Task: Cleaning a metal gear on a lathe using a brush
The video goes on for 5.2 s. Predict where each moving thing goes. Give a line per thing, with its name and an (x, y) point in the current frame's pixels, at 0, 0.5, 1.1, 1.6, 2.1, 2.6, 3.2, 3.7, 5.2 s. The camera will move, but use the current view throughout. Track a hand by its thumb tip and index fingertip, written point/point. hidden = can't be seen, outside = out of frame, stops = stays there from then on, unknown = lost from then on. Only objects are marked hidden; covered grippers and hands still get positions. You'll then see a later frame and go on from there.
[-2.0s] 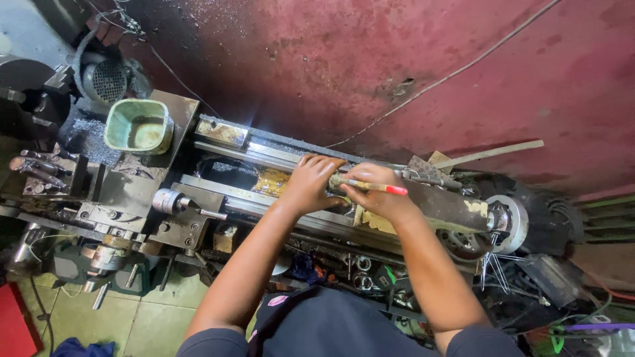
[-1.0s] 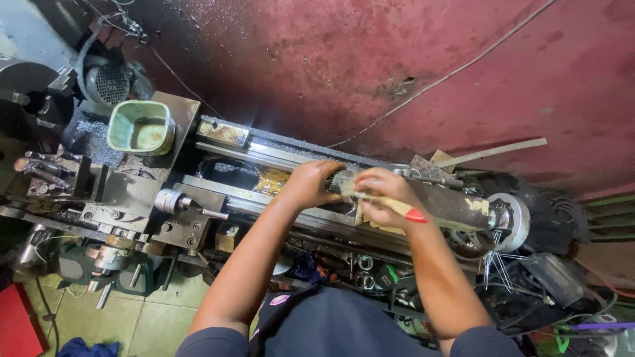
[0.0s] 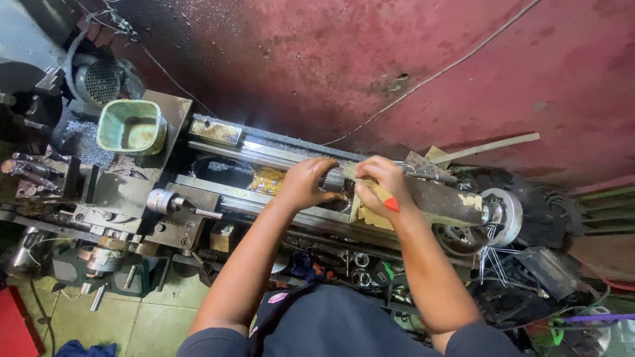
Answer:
wooden paintbrush with red tip: (373, 188) (375, 211) (371, 210) (360, 197) (367, 195) (361, 198) (375, 194) (376, 201) (362, 199)
left hand: (337, 197)/(336, 164) (339, 194)/(346, 178) (329, 194)/(340, 163) (336, 195)/(332, 168) (329, 198)/(328, 174) (325, 198)/(326, 173) (330, 199)/(325, 180) (330, 197)/(336, 165) (328, 197)/(328, 174)
right hand: (358, 185)/(357, 180) (352, 213)/(349, 203) (351, 213)/(348, 203) (345, 199)/(340, 191) (356, 191)/(348, 191) (350, 199)/(344, 195) (360, 188)/(355, 189) (357, 192)/(357, 196) (340, 197)/(344, 194)

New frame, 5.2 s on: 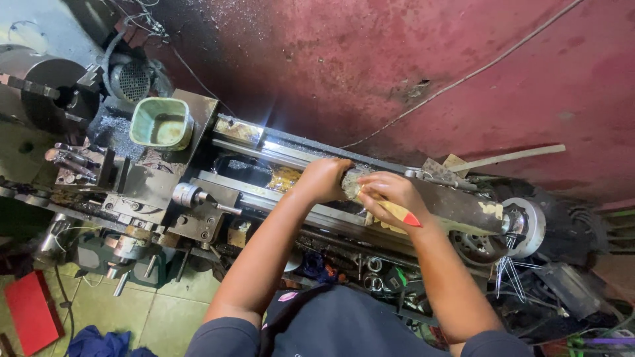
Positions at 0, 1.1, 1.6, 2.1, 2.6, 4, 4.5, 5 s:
wooden paintbrush with red tip: (381, 201) (384, 199) (398, 196) (382, 204) (379, 198) (382, 204) (394, 204) (394, 200)
left hand: (346, 199)/(347, 176) (348, 196)/(350, 171) (352, 201)/(356, 165) (352, 198)/(357, 167) (355, 200)/(353, 173) (350, 199)/(358, 165) stops
right hand: (360, 198)/(363, 196) (362, 195)/(363, 192) (372, 187)/(375, 190) (360, 199)/(365, 196) (358, 196)/(363, 187) (362, 200)/(366, 195) (366, 196)/(370, 195) (368, 200)/(371, 193)

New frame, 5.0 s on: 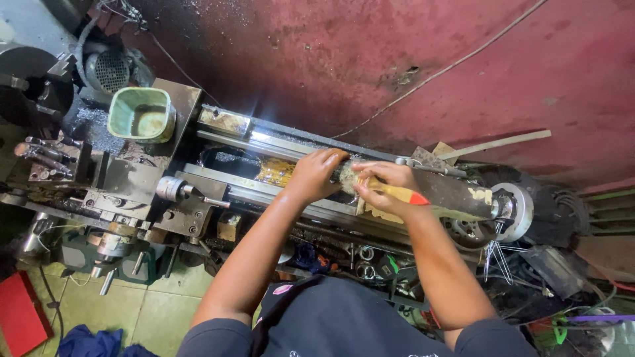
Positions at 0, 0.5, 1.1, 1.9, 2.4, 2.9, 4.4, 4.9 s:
wooden paintbrush with red tip: (383, 188) (376, 194) (374, 187) (376, 185) (376, 176) (376, 178) (369, 184) (375, 182)
toothed metal gear chuck: (342, 175) (336, 168) (332, 167) stops
right hand: (358, 188)/(360, 182) (350, 193)/(356, 183) (350, 187)/(354, 176) (351, 186)/(355, 176) (350, 174)/(354, 165) (352, 177)/(352, 168) (345, 183)/(346, 175) (351, 180)/(350, 168)

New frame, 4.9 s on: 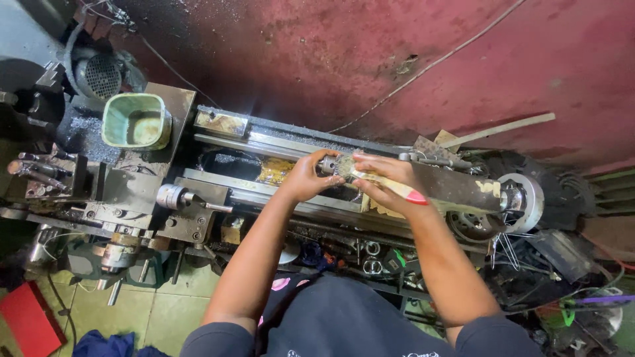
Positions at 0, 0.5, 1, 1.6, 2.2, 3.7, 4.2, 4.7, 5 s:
wooden paintbrush with red tip: (382, 182) (388, 182) (380, 189) (374, 194) (373, 190) (381, 170) (378, 172) (394, 167) (379, 181)
left hand: (343, 182)/(340, 157) (343, 179)/(338, 157) (342, 196)/(345, 151) (341, 186)/(346, 153) stops
right hand: (358, 182)/(355, 169) (361, 179)/(366, 176) (354, 186)/(356, 180) (351, 193)/(355, 188) (349, 190)/(348, 183) (357, 167)/(357, 161) (356, 170)/(353, 165) (368, 160)/(366, 159) (353, 176)/(356, 168)

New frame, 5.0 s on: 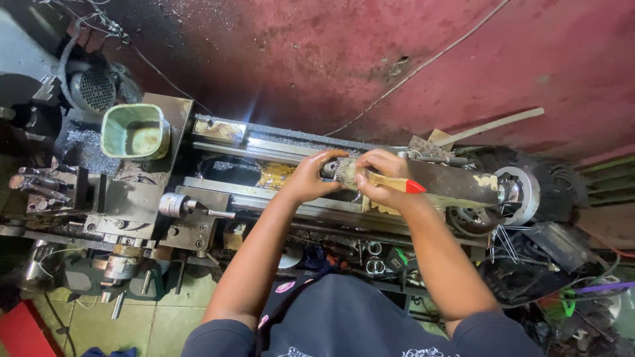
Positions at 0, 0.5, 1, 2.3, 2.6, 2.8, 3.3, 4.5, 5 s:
wooden paintbrush with red tip: (381, 179) (379, 183) (396, 165) (392, 182) (387, 183) (394, 180) (381, 186) (377, 189) (382, 183)
right hand: (355, 176)/(358, 168) (355, 177)/(354, 174) (376, 157)/(375, 165) (363, 177)/(367, 174) (362, 174)/(367, 176) (365, 172)/(371, 173) (358, 177)/(361, 176) (355, 183)/(358, 175) (358, 181)/(364, 168)

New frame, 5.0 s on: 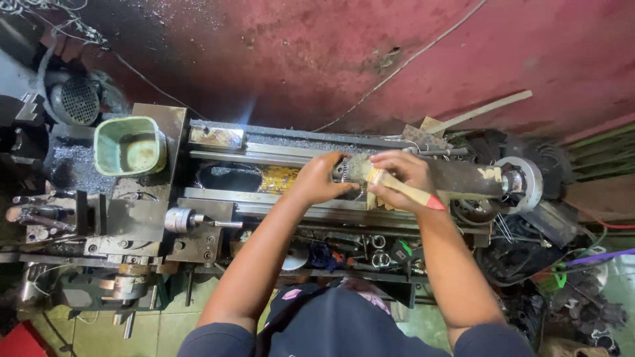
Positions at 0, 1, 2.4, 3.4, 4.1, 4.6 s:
wooden paintbrush with red tip: (395, 185) (388, 189) (398, 196) (390, 187) (387, 171) (374, 161)
right hand: (371, 185)/(375, 171) (366, 191)/(366, 176) (371, 193)/(376, 186) (367, 191)/(367, 178) (365, 177)/(378, 155) (355, 174)/(364, 148)

